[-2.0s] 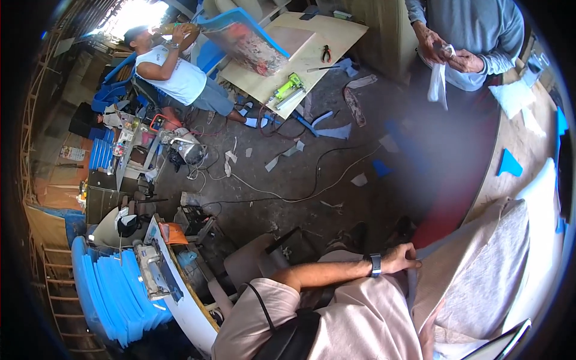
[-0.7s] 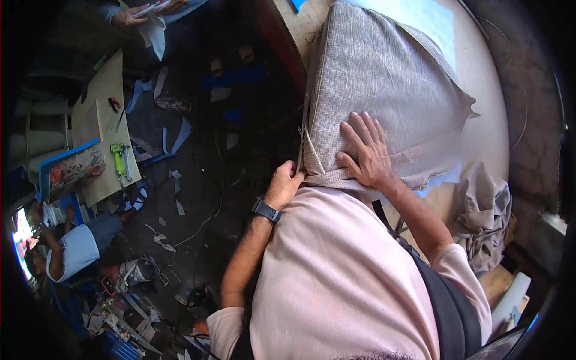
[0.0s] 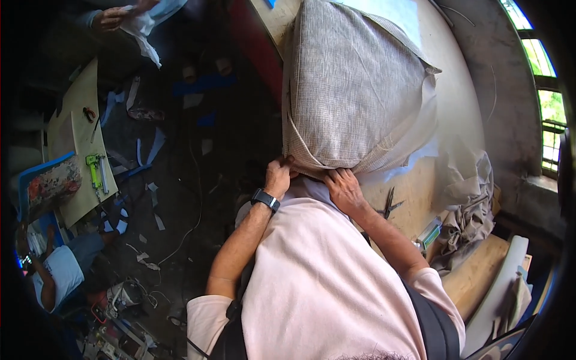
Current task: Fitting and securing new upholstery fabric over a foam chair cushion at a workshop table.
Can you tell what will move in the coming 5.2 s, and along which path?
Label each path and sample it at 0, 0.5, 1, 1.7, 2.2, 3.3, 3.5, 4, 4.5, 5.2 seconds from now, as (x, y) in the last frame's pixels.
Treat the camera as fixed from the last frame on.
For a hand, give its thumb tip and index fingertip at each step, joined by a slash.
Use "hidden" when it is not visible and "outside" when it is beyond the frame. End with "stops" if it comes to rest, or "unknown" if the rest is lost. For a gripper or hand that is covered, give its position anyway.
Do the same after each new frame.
foam seat cushion with beige woven cover: (358, 90) (354, 87) (349, 89) (350, 88) (352, 85) (350, 83) (361, 81) (377, 92) (356, 93) (346, 106)
left hand: (292, 157)/(295, 161) (284, 154)/(290, 153) (285, 140)/(294, 135) (291, 145)/(303, 138) (314, 147)/(312, 143) (304, 147)/(309, 143) (312, 150)/(315, 149) (306, 61)/(302, 57) (310, 24)/(296, 14) (241, 106)/(223, 105)
right hand: (330, 187)/(326, 179) (327, 190)/(321, 182) (311, 162)/(316, 153) (309, 78)/(299, 64) (324, 175)/(306, 153) (332, 168)/(331, 121) (333, 161)/(335, 126) (354, 191)/(355, 184) (377, 176)/(370, 171) (408, 129)/(400, 128)

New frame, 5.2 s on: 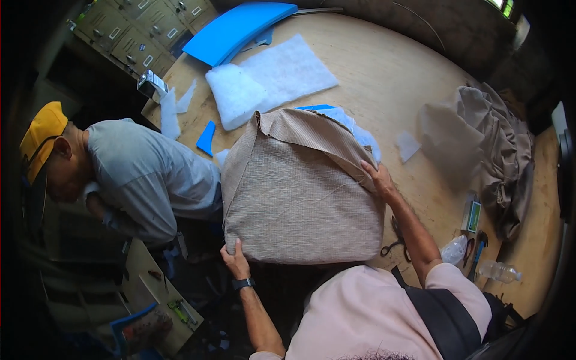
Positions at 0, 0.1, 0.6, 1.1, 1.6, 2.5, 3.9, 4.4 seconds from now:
foam seat cushion with beige woven cover: (301, 191) (306, 193) (307, 215) (315, 212) (319, 186) (318, 179) (294, 188) (292, 188)
left hand: (237, 240)/(230, 243) (250, 256)/(241, 259) (244, 268)/(245, 268) (308, 146)/(303, 144) (320, 144)/(314, 132) (304, 131)/(300, 132) (238, 147)/(236, 149) (243, 148)/(243, 155)
right hand: (363, 162)/(365, 160) (362, 151)/(363, 150) (351, 149)/(358, 136) (343, 150)/(338, 145) (339, 135)/(338, 130) (338, 138)/(335, 132) (264, 136)/(262, 133) (269, 132)/(266, 124)

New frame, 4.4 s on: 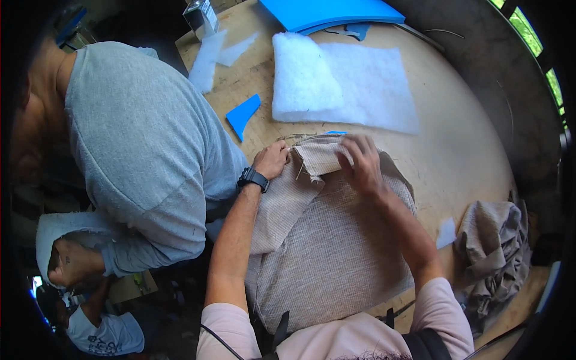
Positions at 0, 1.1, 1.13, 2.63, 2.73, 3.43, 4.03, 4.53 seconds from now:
foam seat cushion with beige woven cover: (328, 229) (314, 255) (312, 256) (303, 250) (305, 251) (311, 252) (322, 258) (306, 263)
left hand: (287, 148)/(282, 154) (244, 259)/(235, 252) (245, 261)/(234, 253) (249, 267)/(234, 264) (250, 266)/(238, 268) (283, 304)/(282, 307) (248, 243)/(254, 234) (254, 269)/(238, 260)
right hand: (336, 156)/(339, 146) (341, 162)/(338, 153) (341, 166)/(335, 155) (258, 197)/(262, 182) (261, 199)/(263, 183) (281, 281)/(267, 278) (268, 267)/(253, 253) (249, 243)/(247, 239)

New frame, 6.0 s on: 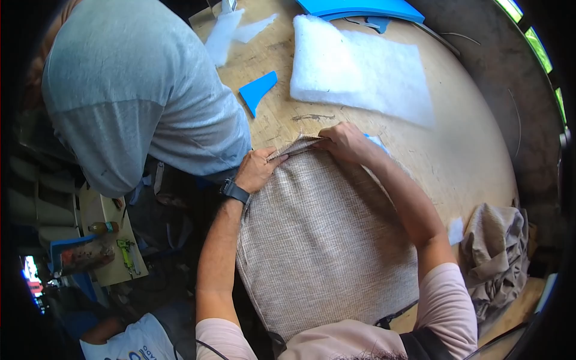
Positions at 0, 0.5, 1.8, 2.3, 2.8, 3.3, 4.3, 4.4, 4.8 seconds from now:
foam seat cushion with beige woven cover: (328, 234) (330, 237) (344, 233) (333, 236) (344, 229) (356, 221) (346, 243) (349, 242) (359, 223)
left hand: (284, 159)/(279, 155) (283, 159)/(284, 160) (324, 139)/(319, 141) (298, 136)/(293, 139) (247, 147)/(237, 151) (264, 247)/(262, 251) (263, 273)/(268, 270) (261, 269)/(263, 266) (296, 267)/(293, 257)
right hand: (317, 147)/(323, 141) (356, 131)/(353, 127) (359, 142)/(360, 141) (445, 245)/(441, 254) (395, 263)/(397, 259) unknown

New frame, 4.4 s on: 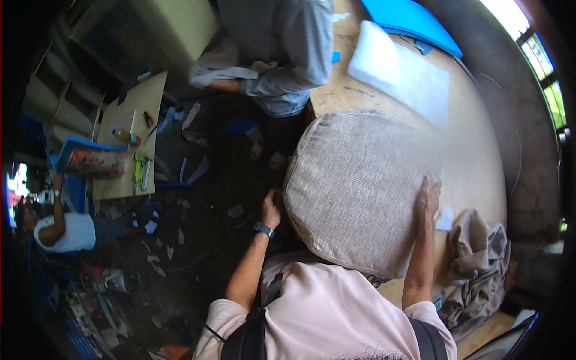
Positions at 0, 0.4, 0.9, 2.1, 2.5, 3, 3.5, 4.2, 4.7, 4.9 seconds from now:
foam seat cushion with beige woven cover: (362, 189) (372, 180) (390, 192) (377, 193) (377, 193) (375, 193) (367, 189) (365, 183) (370, 187) (372, 187)
left hand: (280, 195)/(282, 194) (308, 207)/(307, 199) (321, 218)/(325, 217) (310, 159)/(310, 166) (309, 169)/(310, 168) (313, 163)/(312, 165) (297, 184)/(300, 194) (306, 153)/(305, 166) (300, 162)/(301, 169) (302, 159)/(306, 168)
right hand: (427, 178)/(442, 180) (432, 153)/(444, 153) (438, 142)/(447, 140) (410, 138)/(427, 133) (404, 138)/(421, 127) (401, 137)/(418, 126) (377, 141)/(389, 119) (371, 140)/(385, 119) (383, 122)/(396, 109) (370, 118)/(384, 102)

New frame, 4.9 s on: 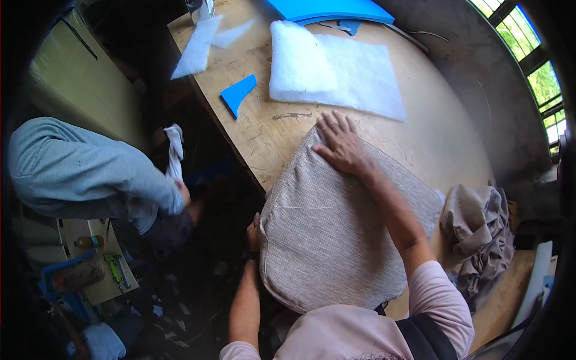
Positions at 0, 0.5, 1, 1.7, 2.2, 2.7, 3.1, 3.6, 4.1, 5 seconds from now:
foam seat cushion with beige woven cover: (342, 219) (333, 213) (338, 211) (329, 216) (325, 225) (347, 216) (299, 209) (328, 209) (324, 203) (323, 203)
left hand: (256, 215)/(265, 218) (251, 216)/(261, 209) (256, 224)/(265, 222) (260, 217)/(275, 217) (262, 214)/(274, 222) (269, 220)/(267, 212) (245, 270)/(238, 262) (254, 232)/(266, 227) (261, 241)/(266, 240) (285, 278)/(287, 267)
right hand: (312, 151)/(321, 119) (261, 259)/(251, 214) (272, 304)/(252, 270) (263, 246)/(257, 220) (294, 170)/(292, 163) (251, 274)/(240, 254) (352, 170)/(350, 148) (278, 219)/(268, 196) (296, 173)/(295, 142) (362, 139)/(370, 122)

